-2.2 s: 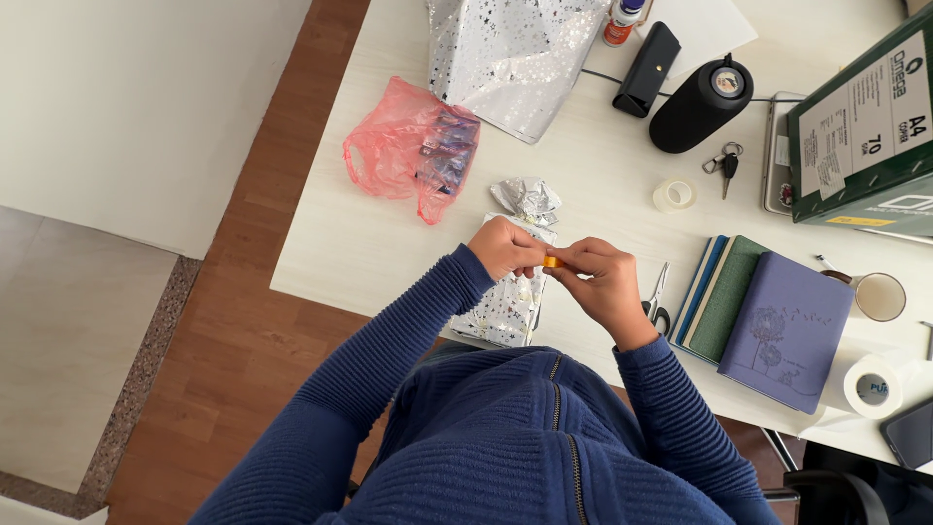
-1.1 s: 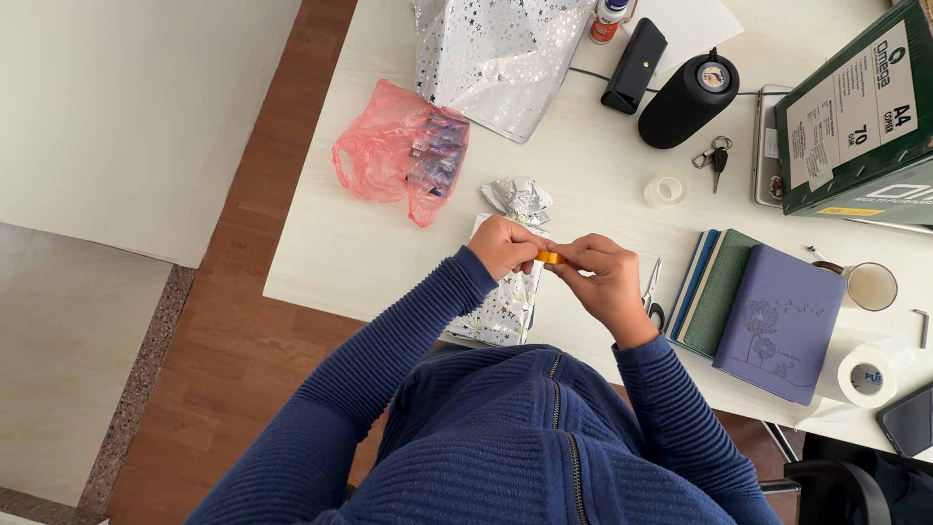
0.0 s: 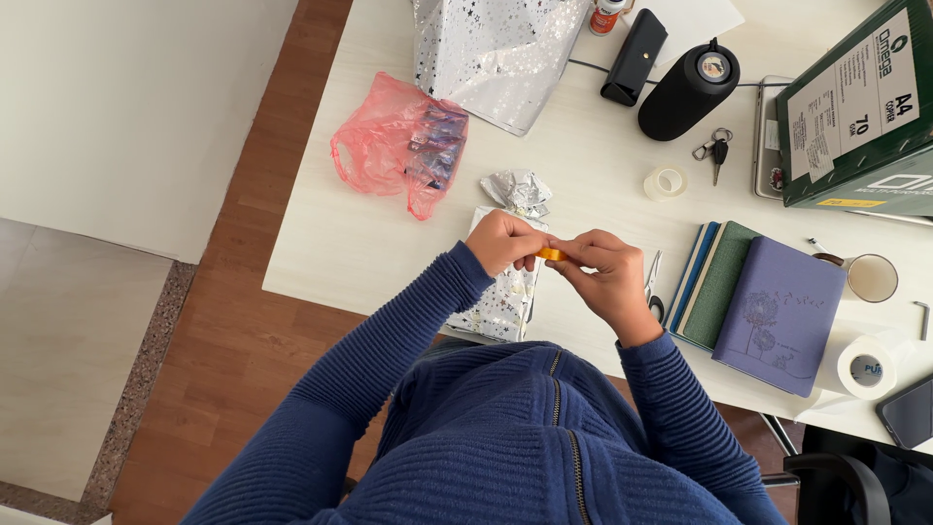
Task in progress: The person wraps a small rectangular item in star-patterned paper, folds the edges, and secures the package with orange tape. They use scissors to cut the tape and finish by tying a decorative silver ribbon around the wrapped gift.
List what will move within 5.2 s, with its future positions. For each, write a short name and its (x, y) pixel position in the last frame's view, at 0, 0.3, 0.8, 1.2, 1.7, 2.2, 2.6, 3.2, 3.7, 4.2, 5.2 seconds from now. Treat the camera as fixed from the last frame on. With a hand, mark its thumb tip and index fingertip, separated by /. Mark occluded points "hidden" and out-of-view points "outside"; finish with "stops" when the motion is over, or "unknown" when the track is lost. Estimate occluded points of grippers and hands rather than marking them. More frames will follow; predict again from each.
orange tape roll: (550, 254) (552, 255) (552, 256) (555, 256) (556, 256) (556, 252) (601, 265) (610, 293) (609, 299) (616, 317) (599, 317)
left hand: (542, 241)/(553, 250) (543, 247)/(550, 258) (541, 248)/(554, 255) (545, 249)/(553, 256) (545, 250)/(559, 251) (541, 245)/(563, 249) (592, 282)/(611, 255) (606, 309)/(621, 274) (605, 323)/(612, 284) (624, 337)/(620, 292) (600, 345)/(594, 316)
right hand: (552, 263)/(552, 242) (551, 264)/(552, 243) (553, 265)/(554, 242) (553, 266)/(555, 243) (555, 268)/(558, 246) (557, 266)/(561, 244) (607, 279)/(619, 249) (615, 303)/(624, 275) (630, 321)/(620, 279) (643, 338)/(621, 301) (613, 338)/(626, 293)

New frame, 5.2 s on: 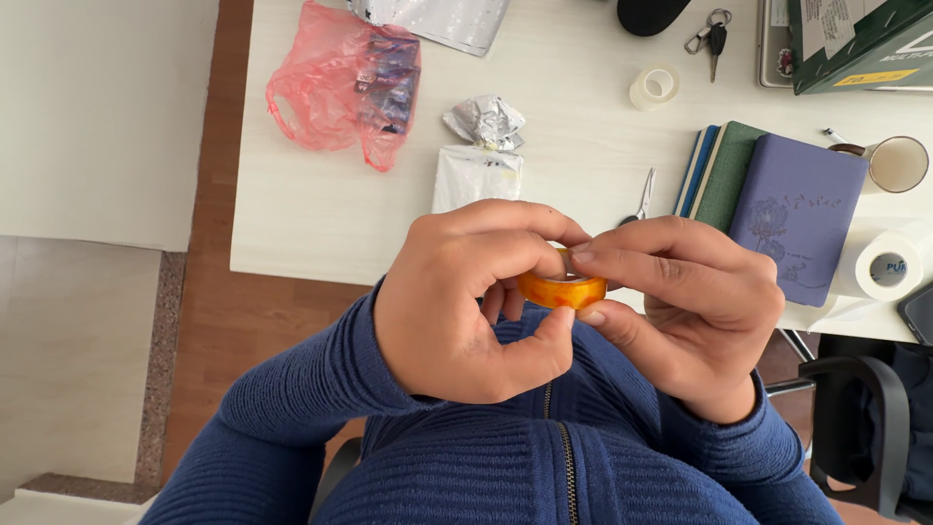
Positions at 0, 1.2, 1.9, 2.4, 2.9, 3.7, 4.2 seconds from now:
orange tape roll: (563, 283) (558, 282) (553, 272) (556, 275) (555, 271) (558, 242) (568, 216)
left hand: (564, 317)/(555, 284) (546, 297)/(565, 279) (548, 295)/(560, 275) (524, 275)/(558, 267) (545, 296)/(560, 281) (532, 269)/(539, 200) (537, 245)/(529, 218)
right hand: (582, 303)/(593, 249) (566, 290)/(580, 254) (563, 281)/(575, 244) (573, 283)/(583, 250) (572, 280)/(581, 246) (567, 265)/(583, 231) (559, 239)/(586, 210)

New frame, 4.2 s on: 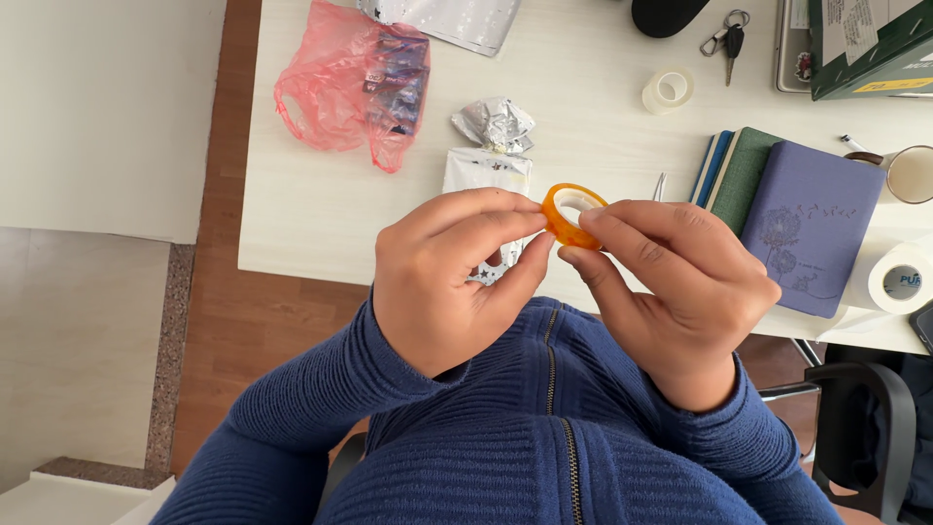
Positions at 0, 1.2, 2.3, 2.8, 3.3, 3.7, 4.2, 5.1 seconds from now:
orange tape roll: (576, 214) (571, 213) (572, 252) (562, 256) (576, 284) (576, 290) (576, 308) (579, 303)
left hand: (544, 243)/(536, 216) (537, 238)/(528, 221) (546, 286)/(576, 219) (560, 273)/(580, 243) (562, 303)/(592, 271) (572, 304)/(590, 271) (578, 325)/(590, 284) (578, 326)/(595, 293)
right hand: (566, 238)/(594, 209) (557, 237)/(582, 209) (603, 272)/(596, 238) (593, 273)/(591, 229) (605, 283)/(592, 258) (605, 279)/(604, 273) (626, 317)/(612, 291) (611, 317)/(612, 289)

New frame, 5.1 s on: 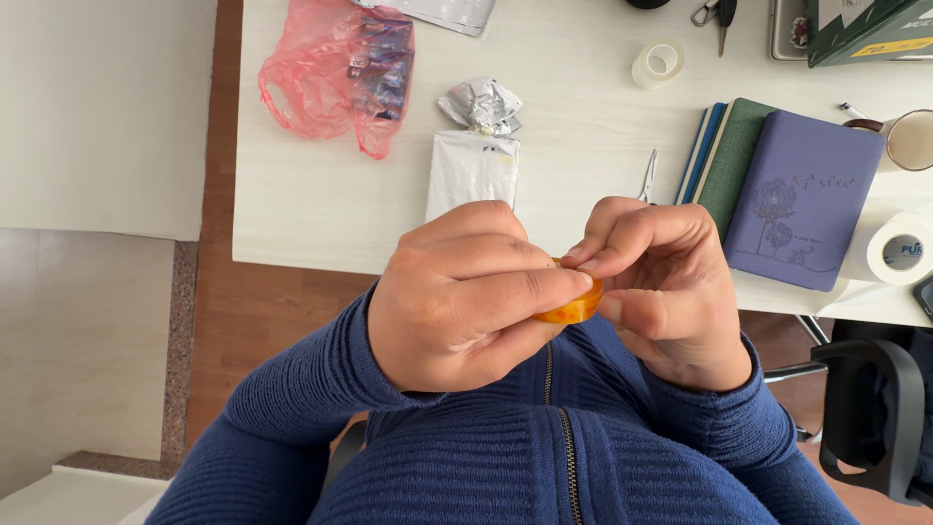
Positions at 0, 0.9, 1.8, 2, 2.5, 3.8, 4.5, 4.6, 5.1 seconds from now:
orange tape roll: (566, 295) (567, 299) (581, 273) (592, 244) (594, 259) (560, 256) (496, 229) (491, 218) (516, 224)
left hand: (565, 319)/(578, 286) (564, 320)/(577, 288) (576, 298)/(596, 251) (563, 285)/(586, 206) (571, 261)/(575, 254) (526, 255)/(552, 264) (505, 246)/(498, 233) (515, 242)/(498, 236) (501, 214)/(502, 227)
right hand: (601, 308)/(601, 280) (601, 307)/(598, 286) (596, 286)/(613, 248) (615, 279)/(644, 237) (607, 298)/(623, 253) (608, 269)/(574, 250) (526, 248)/(509, 234) (525, 244)/(509, 233) (539, 232)/(513, 220)

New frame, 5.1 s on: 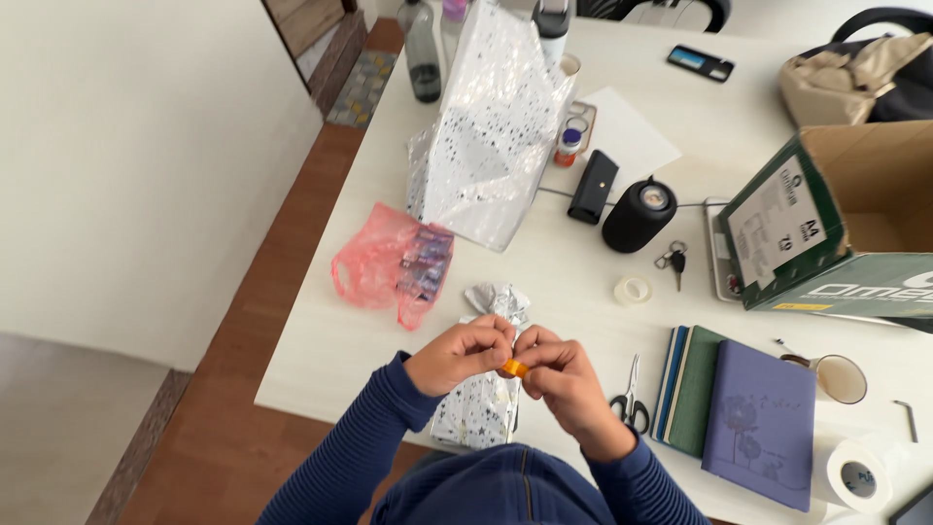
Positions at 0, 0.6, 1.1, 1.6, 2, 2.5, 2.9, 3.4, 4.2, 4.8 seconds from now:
orange tape roll: (513, 367) (513, 364) (526, 369) (538, 375) (543, 374) (549, 374) (554, 375) (560, 376) (562, 376) (544, 380)
left hand: (504, 356)/(502, 368) (503, 355)/(505, 360) (520, 355)/(523, 367) (536, 351)/(542, 368) (544, 352)/(550, 370) (561, 373)/(557, 382) (556, 371)/(558, 381) (559, 365)/(562, 378) (562, 367)/(565, 377) (545, 367)/(550, 384)
right hand: (531, 378)/(511, 365) (518, 371)/(512, 370) (540, 372)/(524, 374) (554, 380)/(542, 378) (560, 382)/(553, 382) (567, 379)/(561, 390) (558, 374)/(556, 384) (567, 379)/(554, 373) (563, 373)/(558, 378) (548, 382)/(540, 375)

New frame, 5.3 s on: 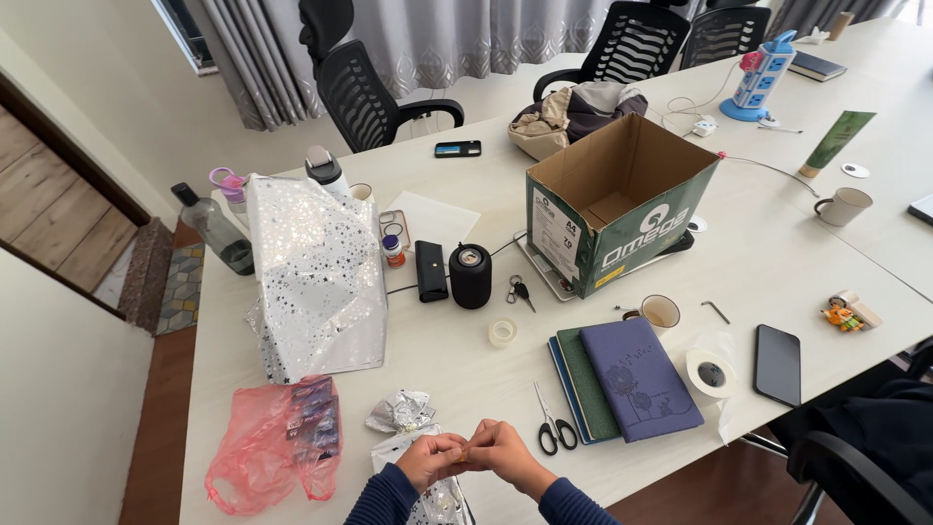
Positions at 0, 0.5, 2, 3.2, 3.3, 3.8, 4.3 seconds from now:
orange tape roll: (465, 456) (472, 451) (469, 449) (477, 438) stops
left hand: (460, 447)/(471, 456) (468, 443)/(474, 452) (465, 444)/(472, 451) (471, 431)/(477, 439) (471, 429)/(479, 438) (467, 428)/(475, 438) (462, 431)/(473, 437)
right hand: (465, 456)/(463, 456) (476, 450)/(472, 454) (471, 452)/(466, 449) (475, 447)/(473, 436) (474, 445)/(472, 433) stops

